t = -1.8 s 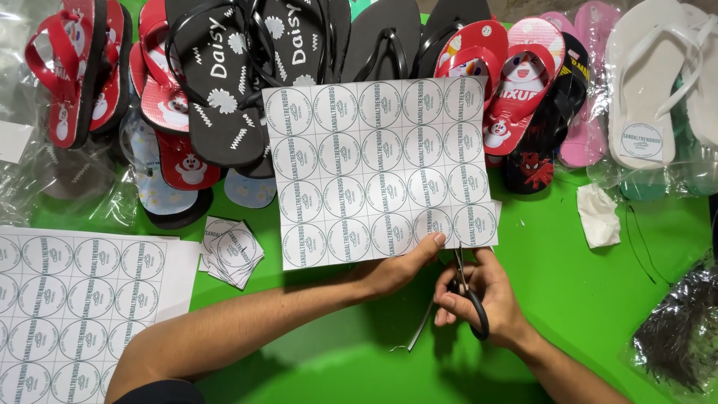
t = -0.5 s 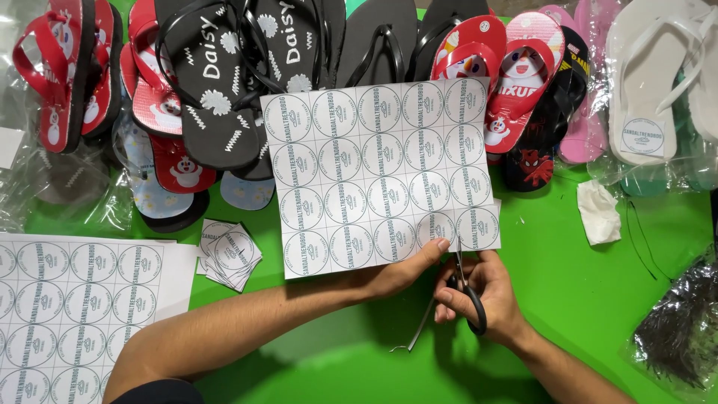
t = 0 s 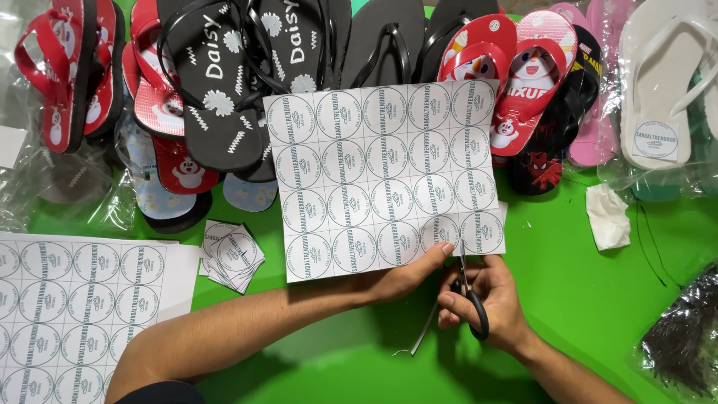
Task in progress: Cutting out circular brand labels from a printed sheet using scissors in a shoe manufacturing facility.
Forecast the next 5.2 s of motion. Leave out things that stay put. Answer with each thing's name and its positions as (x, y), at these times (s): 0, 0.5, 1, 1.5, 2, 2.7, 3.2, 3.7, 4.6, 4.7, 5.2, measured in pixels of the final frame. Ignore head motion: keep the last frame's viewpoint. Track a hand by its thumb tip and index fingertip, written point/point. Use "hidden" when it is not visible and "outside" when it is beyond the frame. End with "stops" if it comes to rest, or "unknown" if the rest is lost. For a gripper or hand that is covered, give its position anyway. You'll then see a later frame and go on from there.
black-handled scissors: (466, 290) (466, 288) (468, 284) (469, 281) (470, 280) (474, 281) stops
left hand: (450, 242)/(472, 237) (446, 243)/(465, 235) (429, 244)/(437, 273) (427, 239)/(439, 276) (429, 238)/(437, 275) (430, 244)/(451, 262) (432, 247)/(439, 280) (432, 248)/(438, 280) (434, 251)/(449, 273) (437, 253)/(442, 282) (435, 250)/(446, 277)
right hand: (441, 298)/(451, 248) (441, 296)/(458, 247) (444, 290)/(462, 240) (444, 289)/(464, 254) (444, 289)/(465, 254) (446, 288)/(454, 255) (447, 287)/(456, 257) (445, 286)/(457, 258) (450, 285)/(457, 268) stops

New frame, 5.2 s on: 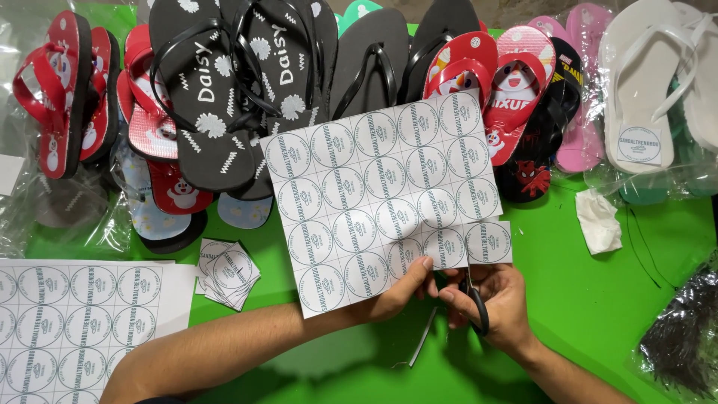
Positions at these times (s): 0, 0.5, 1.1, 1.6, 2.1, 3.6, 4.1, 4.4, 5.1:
left hand: (428, 260)/(440, 285) (427, 257)/(431, 292) (428, 258)/(431, 291) (432, 263)/(432, 293) (432, 266)/(421, 299) (432, 267)/(419, 299) (434, 271)/(420, 300) stops

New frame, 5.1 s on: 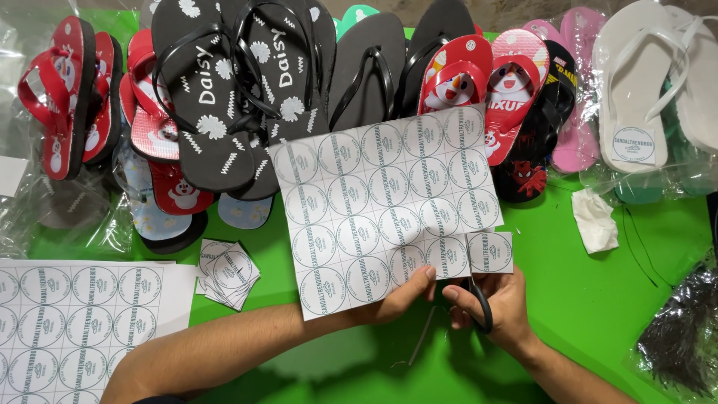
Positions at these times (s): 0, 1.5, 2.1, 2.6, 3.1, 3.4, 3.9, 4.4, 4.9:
printed sheet of circular labels: (387, 209) (386, 209) (377, 208) (422, 223) (435, 223) (437, 217) (416, 186) (445, 170) (450, 138)
black-handled scissors: (471, 285) (470, 287) (464, 309) (555, 259) (586, 231) (593, 244) (550, 233) (567, 236) (532, 235)
single square paper label: (490, 252) (479, 262) (470, 260) hidden hidden hidden hidden hidden (447, 256)
left hand: (433, 273)/(422, 297) (429, 271)/(428, 296) (417, 276)/(417, 299) (366, 309)/(389, 292) (419, 288)/(442, 263) (416, 286)/(428, 256) (432, 277)/(435, 279) (409, 258)/(402, 229) (434, 251)/(438, 244)
right hand: (443, 290)/(451, 275) (444, 293)/(461, 260) (441, 322)/(437, 290) (525, 241)/(521, 196) (573, 220)/(590, 197) (573, 230)/(614, 210) (535, 217)/(555, 205) (537, 222)/(578, 213) (505, 228)/(536, 211)

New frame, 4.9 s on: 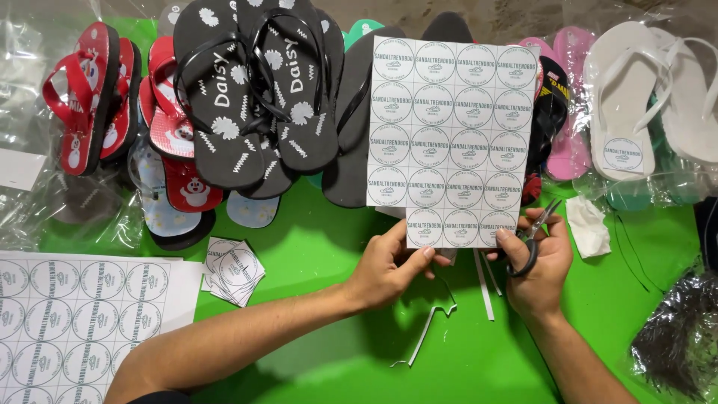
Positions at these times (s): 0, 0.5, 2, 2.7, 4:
printed sheet of circular labels: (451, 143) (454, 143) (460, 126) stops
black-handled scissors: (528, 237) (535, 235) (482, 272) stops
left hand: (435, 248)/(439, 242) (434, 234)/(440, 241) (463, 229)/(456, 230) (466, 230)/(457, 234) (467, 233)/(462, 229)
right hand: (502, 230)/(532, 214) (508, 227)/(536, 212) (458, 277)/(472, 246) (457, 276)/(471, 241) (455, 279)/(488, 263)

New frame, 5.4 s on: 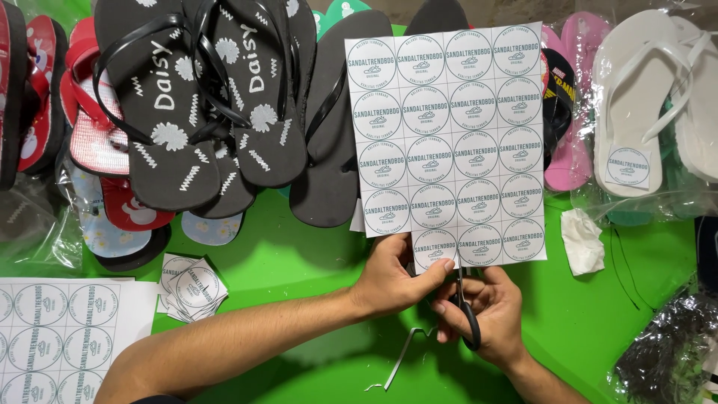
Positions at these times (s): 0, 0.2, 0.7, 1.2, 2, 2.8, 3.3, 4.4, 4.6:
left hand: (448, 262)/(444, 250) (443, 254)/(437, 258) (445, 251)/(434, 268) (447, 254)/(437, 279) stops
right hand: (435, 308)/(479, 293) (435, 308)/(468, 292) (436, 309)/(459, 280) (438, 310)/(454, 277) (437, 308)/(455, 287) stops

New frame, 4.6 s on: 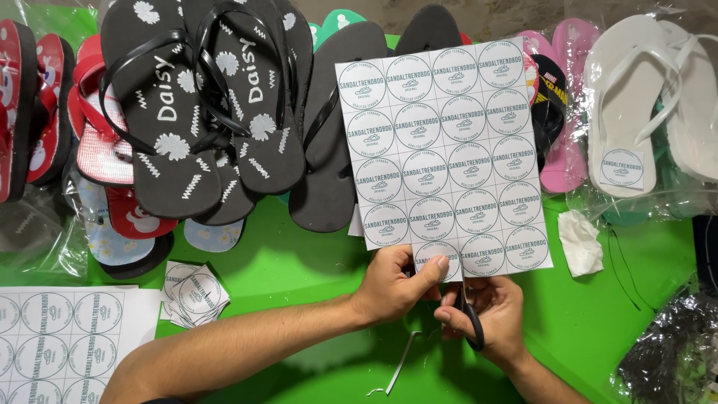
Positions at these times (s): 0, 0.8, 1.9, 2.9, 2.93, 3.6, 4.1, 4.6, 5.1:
printed sheet of circular labels: (443, 159) (445, 161) (448, 167) (449, 166) (449, 166) (449, 168) (452, 170) stops

